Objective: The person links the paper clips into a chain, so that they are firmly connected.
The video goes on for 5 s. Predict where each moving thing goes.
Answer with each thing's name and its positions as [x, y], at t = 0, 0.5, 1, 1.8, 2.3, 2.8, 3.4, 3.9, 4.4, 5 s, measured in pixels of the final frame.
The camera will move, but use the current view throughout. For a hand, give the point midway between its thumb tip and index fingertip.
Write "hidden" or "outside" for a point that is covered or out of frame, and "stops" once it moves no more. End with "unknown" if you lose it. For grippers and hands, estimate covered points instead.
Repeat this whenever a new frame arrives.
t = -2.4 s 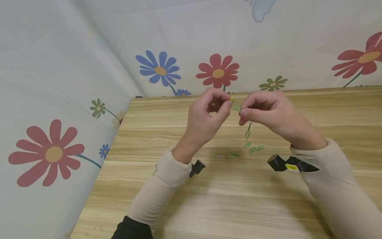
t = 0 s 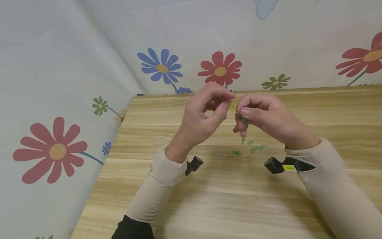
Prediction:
paper clip chain: [244, 125] [245, 125] [245, 126] [274, 109] [274, 109] [268, 111] [276, 128] [281, 131] [278, 133] [275, 135]
yellow paper clip: [235, 108] [236, 107] [236, 104] [267, 82] [270, 80] [263, 85] [256, 97] [247, 104] [243, 108] [243, 107]
green paper clip: [237, 153] [237, 153] [237, 153] hidden hidden hidden [247, 123] [238, 107] stops
left hand: [225, 102] [227, 102] [227, 99] [235, 150] [231, 156] [234, 160] [245, 120] [234, 107] [231, 105] [231, 106]
right hand: [235, 116] [235, 115] [236, 114] [266, 95] [268, 94] [262, 97] [259, 105] [249, 111] [244, 114] [243, 114]

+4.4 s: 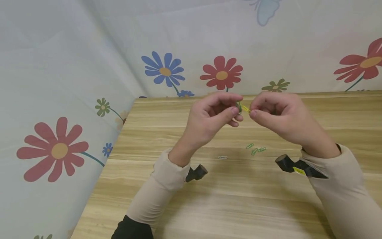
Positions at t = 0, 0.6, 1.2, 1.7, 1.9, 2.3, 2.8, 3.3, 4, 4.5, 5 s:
paper clip chain: [279, 133] [276, 135] [247, 112] [247, 109] [246, 109] [253, 133] [238, 126] [259, 121] [287, 121] [287, 120] [284, 129]
yellow paper clip: [245, 109] [245, 108] [244, 109] [243, 106] [242, 107] [237, 114] [240, 118] hidden hidden hidden hidden
green paper clip: [239, 107] [240, 108] [241, 106] [237, 99] [235, 98] [234, 101] [242, 107] [258, 92] [277, 87] [277, 89] [271, 94]
green paper clip: [249, 146] [249, 146] [249, 146] [249, 146] [249, 146] [249, 146] [249, 146] [249, 146] hidden hidden [252, 122]
left hand: [233, 107] [233, 107] [233, 104] [226, 97] [226, 97] [230, 98] [234, 104] [237, 100] [247, 142] [243, 144] [248, 118]
right hand: [246, 114] [245, 115] [244, 117] [246, 115] [245, 116] [235, 121] [235, 114] [254, 104] [273, 99] [270, 104] [266, 105]

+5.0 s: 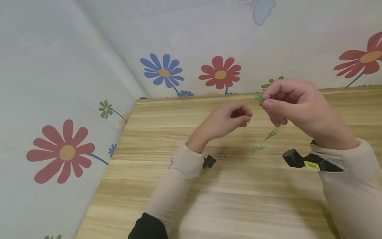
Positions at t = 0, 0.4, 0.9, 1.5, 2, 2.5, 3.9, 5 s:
paper clip chain: [275, 130] [285, 137] [248, 110] [272, 143] [275, 139] [265, 120] [286, 129] [292, 128]
green paper clip: [259, 98] [248, 106] [247, 106] [245, 111] [252, 103] [250, 108] hidden hidden
green paper clip: [248, 122] [241, 104] [242, 106] [241, 110] [243, 103] [241, 104] [263, 95] [269, 93]
left hand: [245, 118] [231, 102] [232, 104] [234, 104] [237, 102] [230, 97] [248, 120] [238, 150]
right hand: [258, 106] [250, 113] [245, 115] [243, 118] [254, 109] [247, 108] [267, 102] [271, 99]

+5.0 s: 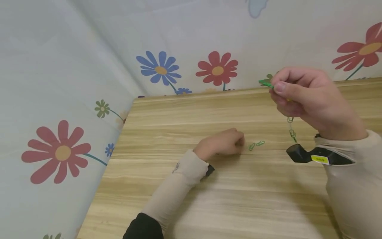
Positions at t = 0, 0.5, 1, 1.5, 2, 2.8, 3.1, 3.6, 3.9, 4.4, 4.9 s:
paper clip chain: [290, 121] [287, 121] [279, 122] [280, 123] [271, 129] [263, 131] [269, 134] [244, 125] [240, 119] [285, 118] [291, 117]
green paper clip: [266, 84] [262, 86] [259, 89] [261, 93] [239, 109] [235, 111] [234, 109] [243, 107] [250, 99] hidden hidden
white paper clip: hidden hidden hidden hidden [229, 115] [225, 112] [222, 106] [238, 97] [241, 89] [268, 75] [266, 77]
left hand: [236, 147] [220, 152] [221, 152] [225, 146] [222, 117] [217, 115] [212, 108] [230, 96] [231, 90] [246, 112] [248, 147]
right hand: [269, 92] [267, 95] [263, 97] [263, 99] [244, 110] [238, 113] [238, 113] [234, 105] [241, 102] [268, 86] [266, 86]

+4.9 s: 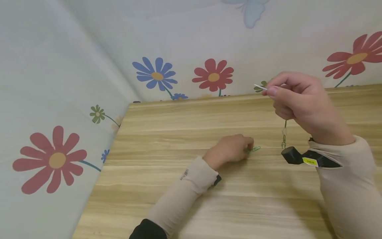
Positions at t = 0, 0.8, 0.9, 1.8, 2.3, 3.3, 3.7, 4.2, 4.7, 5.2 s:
paper clip chain: [285, 125] [281, 128] [278, 128] [267, 132] [266, 130] [263, 132] [254, 141] [270, 145] [290, 141] [280, 136]
white paper clip: [261, 87] [252, 100] [251, 101] [243, 102] [247, 101] hidden hidden hidden hidden hidden
green paper clip: hidden hidden hidden [235, 101] [240, 105] [236, 111] [237, 112] [256, 102] [272, 94] [270, 94]
left hand: [243, 152] [228, 142] [231, 132] [227, 109] [231, 113] [223, 110] [227, 111] [235, 111] [253, 139] [251, 147]
right hand: [261, 95] [253, 102] [252, 103] [245, 104] [249, 102] [236, 117] [241, 121] [256, 111] [269, 106] [267, 104]

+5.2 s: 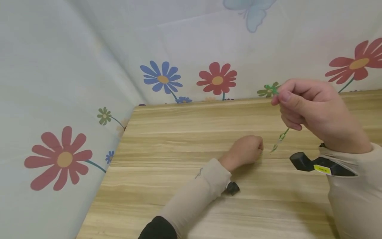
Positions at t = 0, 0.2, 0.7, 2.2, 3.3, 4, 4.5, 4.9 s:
paper clip chain: [285, 133] [291, 134] [286, 132] [284, 133] [231, 107] [208, 101] [201, 92] [203, 103]
yellow paper clip: hidden hidden hidden hidden [245, 114] [208, 100] [200, 92] [198, 101]
green paper clip: hidden hidden hidden hidden [234, 109] [196, 96] [187, 89] [185, 97]
green paper clip: hidden hidden hidden hidden [222, 103] [183, 91] [173, 87] [174, 93]
white paper clip: hidden hidden hidden hidden [210, 95] [171, 86] [160, 84] [163, 87]
green paper clip: [275, 92] [271, 92] [266, 95] [257, 98] [199, 88] [159, 81] [147, 82] [153, 82]
green paper clip: [258, 142] [258, 138] [257, 130] [244, 98] [186, 79] [146, 74] [132, 77] [140, 72]
left hand: [255, 148] [253, 150] [251, 126] [231, 103] [178, 84] [140, 78] [128, 78] [137, 74]
right hand: [272, 102] [270, 103] [265, 104] [260, 105] [249, 124] [252, 121] [259, 109] [263, 105]

